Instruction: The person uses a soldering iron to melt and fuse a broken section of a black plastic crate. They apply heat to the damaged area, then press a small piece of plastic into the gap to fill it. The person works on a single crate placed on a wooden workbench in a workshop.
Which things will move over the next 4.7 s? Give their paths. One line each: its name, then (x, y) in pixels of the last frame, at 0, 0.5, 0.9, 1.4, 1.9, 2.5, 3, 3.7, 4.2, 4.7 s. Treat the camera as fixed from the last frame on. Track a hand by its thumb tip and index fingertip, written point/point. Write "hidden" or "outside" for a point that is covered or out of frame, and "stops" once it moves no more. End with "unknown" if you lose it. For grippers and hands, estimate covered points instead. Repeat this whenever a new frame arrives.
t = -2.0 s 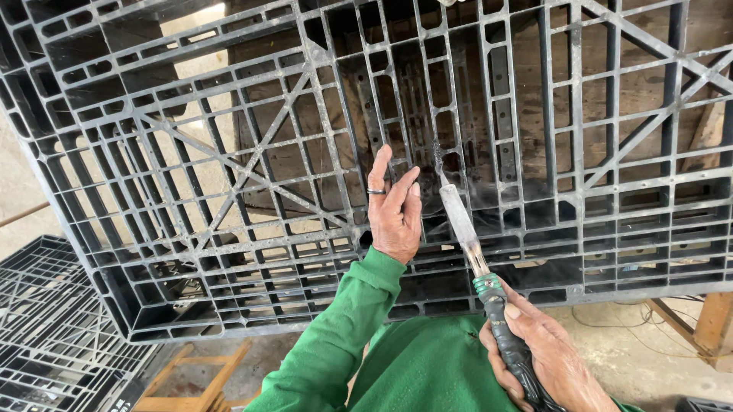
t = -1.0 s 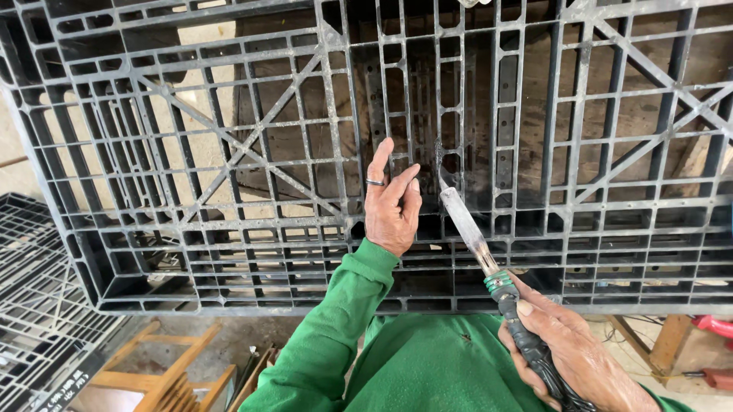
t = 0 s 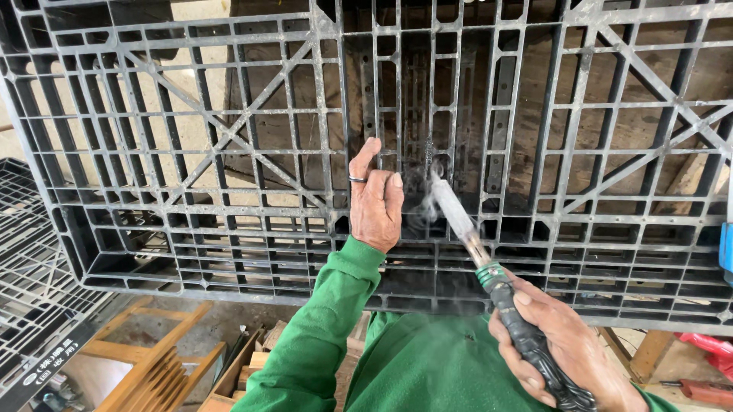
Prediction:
soldering iron with green and black handle: (484, 262) (478, 252) (472, 253) (472, 255) (472, 257) (473, 258) (480, 259) (535, 248) (532, 238) (528, 240)
left hand: (396, 178)/(395, 179) (395, 181)/(402, 172) (401, 177)/(401, 170) (403, 179)/(405, 170) (396, 185)/(407, 169) (393, 188)/(406, 172) (392, 188)/(406, 172) (434, 222)/(414, 195) (442, 221)/(424, 203) (441, 222)/(424, 200)
right hand: (522, 298)/(487, 271) (524, 284)/(508, 311) (516, 291)/(509, 333) (515, 290)/(505, 333) (517, 286)/(503, 334) (519, 293)/(485, 286) (525, 301)/(492, 298) (562, 291)/(556, 244) (560, 282)/(549, 232) (557, 278)/(544, 229)

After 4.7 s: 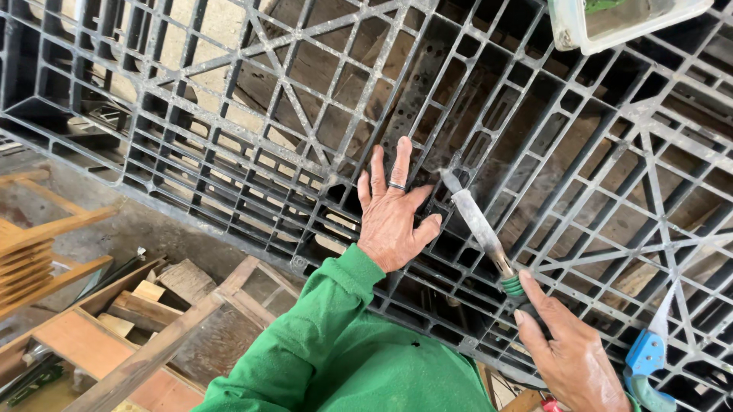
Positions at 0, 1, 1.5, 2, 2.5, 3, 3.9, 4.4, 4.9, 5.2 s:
soldering iron with green and black handle: (507, 272) (533, 258) (557, 246) (562, 242) (572, 235) (567, 233) (577, 230) (559, 244) (544, 255) (495, 283)
left hand: (437, 222)/(428, 194) (417, 197)/(412, 164) (408, 189)/(403, 165) (406, 189)/(402, 167) (407, 190)/(401, 169) (408, 190)/(401, 168) (416, 185)/(410, 153) (414, 184)/(409, 158) (405, 180)/(401, 158) (407, 179)/(406, 159)
right hand: (517, 316)/(527, 269) (542, 308)/(550, 257) (581, 296)/(602, 256) (622, 308)/(576, 241) (676, 302)/(582, 243) (688, 285)/(584, 232) (692, 294)/(586, 232) (664, 325)/(568, 244) (563, 322)/(558, 257) (528, 339)/(511, 288)

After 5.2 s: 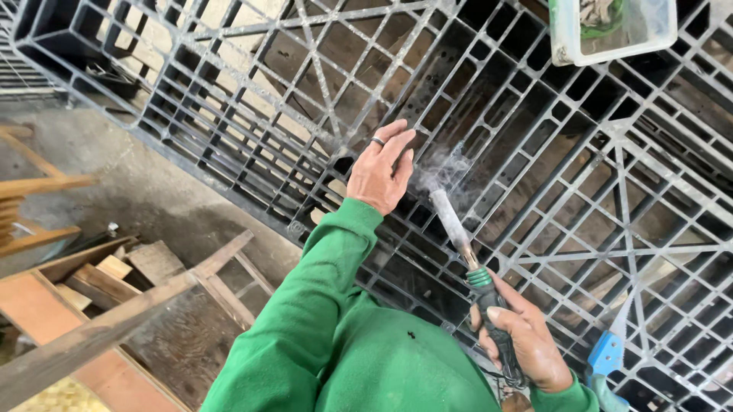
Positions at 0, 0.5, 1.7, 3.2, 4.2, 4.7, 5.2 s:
soldering iron with green and black handle: (473, 264) (482, 254) (482, 260) (514, 212) (519, 212) (521, 211) (525, 211)
left hand: (409, 153)/(411, 134) (414, 166)/(417, 153) (416, 170)/(421, 159) (416, 180)/(424, 174) stops
right hand: (497, 316)/(486, 272) (500, 302)/(490, 262) (503, 303)/(488, 264) (564, 271)/(532, 214) (561, 266)/(544, 212) (568, 268)/(550, 210) (574, 268)/(555, 209)

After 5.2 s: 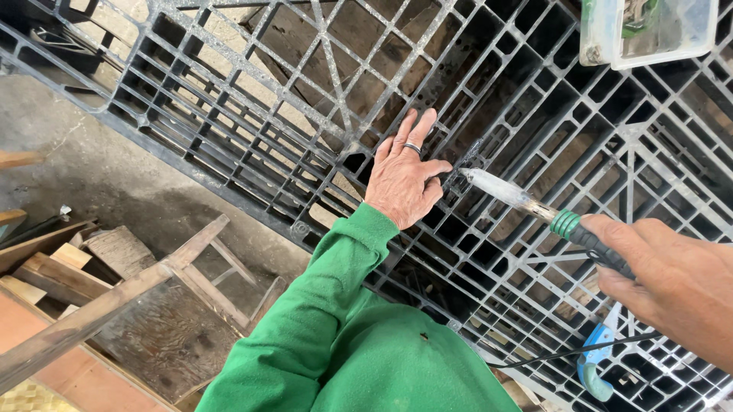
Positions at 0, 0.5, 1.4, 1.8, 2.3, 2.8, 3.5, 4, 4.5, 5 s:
soldering iron with green and black handle: (554, 219) (563, 216) (562, 210) (544, 215) (550, 214) (559, 209) (500, 269) (499, 249) (502, 241) (503, 244)
left hand: (433, 181)/(445, 171) (433, 182)/(446, 171) (430, 183)/(444, 173) (429, 184)/(443, 174) (427, 184)/(445, 174) (426, 183)/(442, 170) (431, 179)/(441, 167) (432, 182)/(441, 169) (430, 181)/(438, 167) (415, 181)/(425, 157)
right hand: (605, 281)/(587, 218) (605, 271)/(595, 218) (620, 269)/(588, 218) (608, 268)/(569, 221) (604, 273)/(582, 223) (614, 268)/(589, 216) (524, 316)/(520, 285) (518, 294)/(510, 269) (516, 285)/(513, 259) (524, 288)/(516, 264)

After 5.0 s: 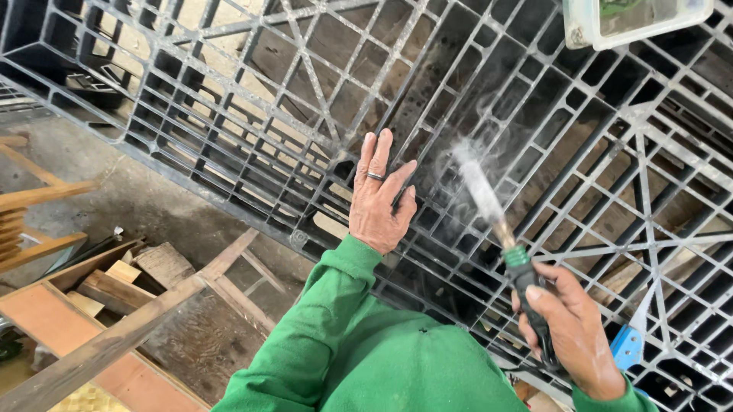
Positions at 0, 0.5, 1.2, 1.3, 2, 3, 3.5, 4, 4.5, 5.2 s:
soldering iron with green and black handle: (510, 246) (529, 245) (467, 277) (465, 280) (450, 292) (501, 284) (504, 267) (513, 270) (517, 241) (520, 235)
left hand: (407, 189)/(413, 164) (399, 183)/(411, 164) (398, 172)/(412, 152) (399, 172)/(413, 153) (408, 180)/(424, 155) (412, 167)/(428, 148) (417, 161)/(439, 149) (421, 163)/(441, 153) (419, 167)/(440, 153) (414, 172)/(436, 156)
right hand: (535, 290)/(527, 266) (558, 314)/(555, 262) (471, 326)/(488, 288) (468, 325)/(482, 289) (443, 333)/(465, 301) (501, 343)/(530, 300) (511, 354)/(521, 280) (560, 327)/(546, 277) (560, 314)/(550, 245) (585, 301)/(556, 233)

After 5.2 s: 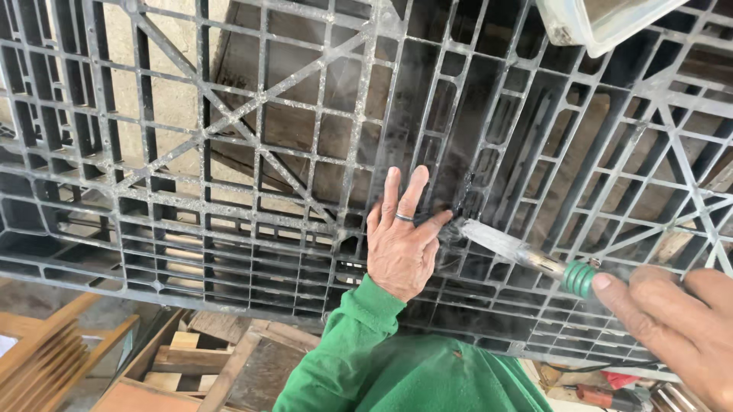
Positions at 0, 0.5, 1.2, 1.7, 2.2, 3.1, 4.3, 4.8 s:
soldering iron with green and black handle: (564, 272) (560, 271) (580, 259) (551, 261) (535, 303) (522, 314) (519, 289) (475, 318)
left hand: (430, 234)/(448, 214) (429, 234)/(446, 216) (425, 229)/(443, 216) (428, 232)/(447, 218) (421, 233)/(441, 213) (406, 223)/(418, 204) (409, 227)/(419, 211) (439, 197)/(451, 181)
right hand: (661, 331)/(605, 269) (648, 342)/(608, 263) (672, 321)/(616, 262) (645, 320)/(580, 259) (599, 385)/(578, 318) (553, 370)/(544, 325) (543, 350)/(531, 313) (491, 379)/(474, 338)

